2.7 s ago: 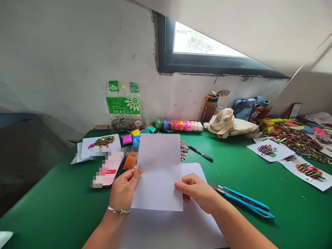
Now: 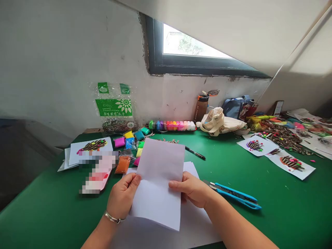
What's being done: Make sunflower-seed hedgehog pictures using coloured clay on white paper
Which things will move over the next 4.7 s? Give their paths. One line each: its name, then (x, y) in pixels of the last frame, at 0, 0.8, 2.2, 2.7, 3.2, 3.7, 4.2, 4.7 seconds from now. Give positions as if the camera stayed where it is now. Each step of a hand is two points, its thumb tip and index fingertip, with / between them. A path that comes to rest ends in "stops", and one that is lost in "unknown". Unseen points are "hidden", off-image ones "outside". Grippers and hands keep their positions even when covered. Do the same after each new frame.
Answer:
folded white paper sheet: (159, 182) (154, 174) (162, 193) (164, 207) (165, 186) (162, 189) (159, 193) (162, 193)
left hand: (142, 174)/(142, 181) (135, 171)/(135, 178) (145, 180)/(142, 190) (149, 189)/(148, 199) (156, 197)/(162, 186) (171, 212)/(176, 191) (158, 208)/(161, 187) (173, 213)/(171, 188)
right hand: (170, 184)/(166, 187) (168, 201)/(172, 205) (181, 164)/(186, 172) (185, 175)/(193, 181) (189, 173)/(192, 179) (177, 183)/(175, 178) (159, 200)/(161, 176) (171, 196)/(172, 175)

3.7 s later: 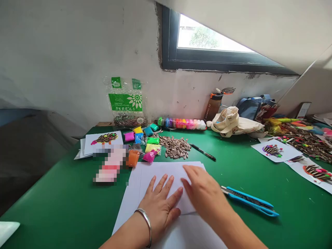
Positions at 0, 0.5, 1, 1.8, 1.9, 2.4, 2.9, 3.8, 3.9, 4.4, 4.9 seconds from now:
folded white paper sheet: (170, 185) (167, 189) (171, 189) (167, 192) (168, 190) (171, 188) stops
blue utility knife: (249, 201) (249, 201) (249, 201) (249, 201) (249, 201) (249, 201) (249, 201) (236, 194) (231, 197) (227, 205) (231, 211)
left hand: (179, 209)/(184, 189) (166, 204)/(169, 183) (181, 210)/(179, 185) (143, 235)/(153, 208) (163, 238)/(168, 203) (166, 203)/(167, 182) (180, 203)/(181, 180) (184, 199)/(186, 181) (184, 200)/(186, 181) unknown
right hand: (186, 181)/(184, 175) (167, 195)/(169, 173) (179, 193)/(180, 172) (179, 192)/(180, 171) (179, 192)/(180, 171) (179, 192)/(180, 171) (180, 189)/(180, 171) (243, 202)/(234, 188) (241, 204)/(231, 190) (238, 210)/(223, 196) (243, 219)/(227, 203)

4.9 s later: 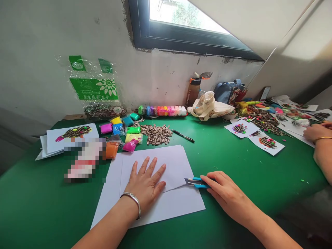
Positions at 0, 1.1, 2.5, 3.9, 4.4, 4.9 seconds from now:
folded white paper sheet: (153, 174) hidden hidden (149, 168) stops
blue utility knife: (200, 183) (196, 188) (184, 175) (166, 186) (160, 190) (150, 195)
right hand: (211, 187)/(200, 177) (207, 194)/(197, 182) (194, 178)/(185, 171) (182, 188)/(169, 181) (177, 192)/(165, 185) (169, 197)/(157, 188)

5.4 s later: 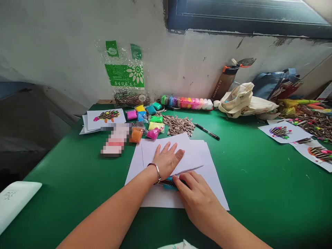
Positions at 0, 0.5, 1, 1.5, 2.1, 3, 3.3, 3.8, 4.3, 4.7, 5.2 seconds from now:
folded white paper sheet: (171, 156) (171, 157) (170, 157) (170, 156) (183, 147) (178, 145) (178, 147) (177, 149) (173, 171) (170, 171) (173, 165)
blue utility knife: (170, 183) (165, 186) (183, 201) (230, 160) (262, 167) stops
left hand: (184, 152)/(183, 150) (184, 153)/(184, 151) (183, 153)/(184, 150) (188, 173)/(185, 154) (176, 157)/(179, 158) (164, 142)/(159, 152) (163, 141)/(157, 153) (163, 141)/(156, 152) (165, 153)/(156, 159) (157, 145)/(159, 147) (184, 192)/(187, 161)
right hand: (184, 190)/(171, 178) (180, 192)/(168, 179) (198, 202)/(185, 192) (234, 166)/(232, 158) (190, 150)/(187, 135) (195, 139)/(195, 145) (193, 140)/(192, 146) (192, 140)/(195, 149) (196, 142)/(194, 140) (198, 149)/(197, 153) (200, 151)/(201, 157)

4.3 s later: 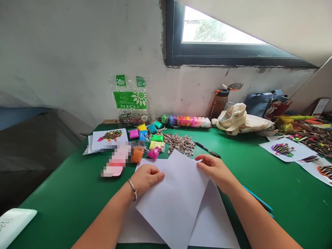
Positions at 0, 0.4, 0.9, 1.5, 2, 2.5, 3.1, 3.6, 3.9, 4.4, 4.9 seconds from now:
folded white paper sheet: (175, 196) (172, 195) (175, 188) (184, 194) (179, 174) (167, 157) (156, 148) (155, 148) (161, 151) (183, 174) (182, 168)
white paper half sheet: hidden hidden hidden hidden (164, 218) (171, 203) (169, 195) (168, 191) (166, 187) (170, 188) (175, 190)
left hand: (166, 174)/(157, 181) (159, 166)/(161, 167) (188, 223)/(189, 183) (172, 175)/(167, 156) (165, 163)/(162, 164) (153, 155)/(150, 157) (142, 151)/(140, 149) (142, 150)/(139, 151) (147, 151)/(144, 154) (170, 168)/(163, 174) (167, 167)/(166, 163)
right hand: (197, 162)/(195, 160) (200, 169)/(200, 174) (202, 171)/(205, 178) (207, 172)/(214, 176) (207, 155)/(191, 158) (200, 160)/(197, 164) (184, 161)/(179, 161) (184, 161)/(181, 163) (184, 159)/(182, 160) (194, 164)/(187, 163) (196, 164)/(190, 159)

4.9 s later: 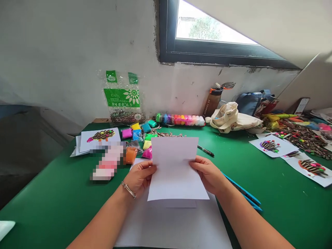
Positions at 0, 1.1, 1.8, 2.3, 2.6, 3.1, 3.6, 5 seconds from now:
folded white paper sheet: (176, 168) (179, 174) (178, 175) (168, 159) (169, 158) (168, 161) (167, 163) (168, 179)
left hand: (161, 168)/(160, 164) (163, 165)/(169, 174) (169, 174)/(169, 179) (163, 168)/(162, 169) (165, 172)/(163, 174) (152, 155)/(160, 162) (148, 153)/(158, 159) (164, 169)/(161, 171)
right hand: (190, 164)/(184, 158) (198, 167)/(196, 166) (194, 163)/(193, 159) (187, 161)/(185, 170) (188, 160)/(185, 169) (186, 164)/(185, 173) (185, 166)/(184, 174) (187, 168)/(188, 178)

